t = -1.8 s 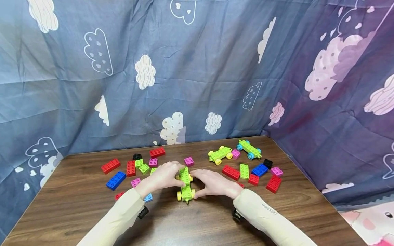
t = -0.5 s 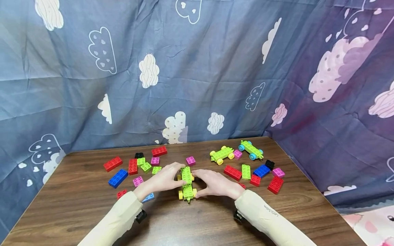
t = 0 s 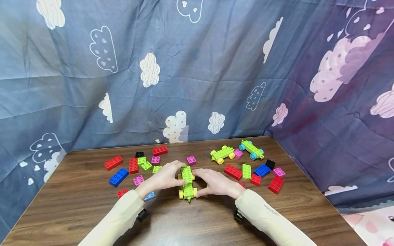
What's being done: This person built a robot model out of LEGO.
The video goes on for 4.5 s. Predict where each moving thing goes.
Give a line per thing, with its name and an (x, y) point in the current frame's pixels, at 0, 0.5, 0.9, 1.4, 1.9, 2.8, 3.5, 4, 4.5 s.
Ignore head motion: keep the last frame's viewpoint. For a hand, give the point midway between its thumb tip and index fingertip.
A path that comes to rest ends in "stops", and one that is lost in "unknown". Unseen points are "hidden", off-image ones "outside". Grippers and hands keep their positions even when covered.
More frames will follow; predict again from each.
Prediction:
left hand: (193, 174) (193, 174) (193, 173) (192, 173) (192, 173) (185, 171) (177, 174) (151, 179) (132, 194)

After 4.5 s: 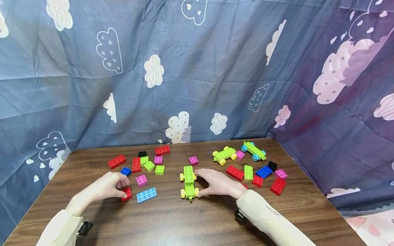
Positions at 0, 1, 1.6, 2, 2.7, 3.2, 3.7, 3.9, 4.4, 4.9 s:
small red square brick: (126, 194) (128, 185) (147, 172) (164, 169) (180, 165) (186, 165) stops
left hand: (134, 192) (135, 187) (153, 173) (169, 169) (186, 166) (192, 166) (194, 166) stops

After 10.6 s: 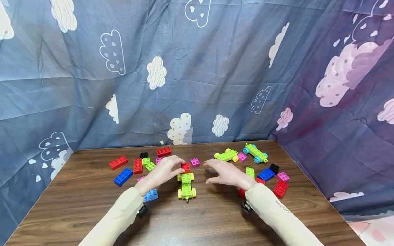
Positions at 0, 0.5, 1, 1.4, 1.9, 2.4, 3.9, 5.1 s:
lime green wheeled base with yellow wheels: (186, 188) (184, 186) (179, 184) (178, 182) (179, 182) (179, 181) (177, 174) (178, 169)
long lime green brick: (186, 176) (183, 175) (179, 173) (179, 172) (179, 172) (179, 171) (177, 164) (179, 159)
small red square brick: (185, 167) (182, 165) (181, 164) (181, 163) (180, 162) (181, 162) (179, 155) (180, 150)
lime green wheeled base with yellow wheels: (227, 156) (225, 157) (222, 159) (220, 162) (215, 167) (215, 167) (210, 181) (206, 190)
left hand: (191, 167) (188, 166) (185, 165) (186, 164) (187, 164) (187, 168) (184, 161) (185, 156)
right hand: (211, 173) (230, 155) (227, 159) (225, 163) (221, 167) (219, 169) (219, 180) (216, 191)

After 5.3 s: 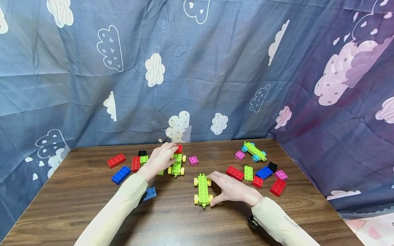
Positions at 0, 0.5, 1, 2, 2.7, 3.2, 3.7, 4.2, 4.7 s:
lime green wheeled base with yellow wheels: (203, 191) (200, 192) (197, 192) stops
left hand: (184, 154) (184, 156) (187, 171) (194, 191) stops
right hand: (213, 191) (209, 193) (207, 192) (205, 193) (204, 193) (204, 193) (205, 192) (209, 171) (203, 164)

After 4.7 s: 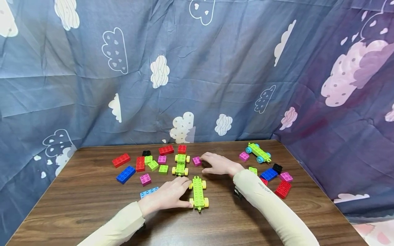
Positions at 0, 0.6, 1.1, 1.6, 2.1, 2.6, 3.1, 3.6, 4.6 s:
small pink square brick: (197, 161) (204, 165) (211, 174) (211, 174) (212, 176) (211, 176) (207, 180) (203, 182) (199, 183)
right hand: (207, 165) (213, 168) (218, 173) (218, 174) (218, 175) (218, 176) (214, 180) (209, 182) (205, 184)

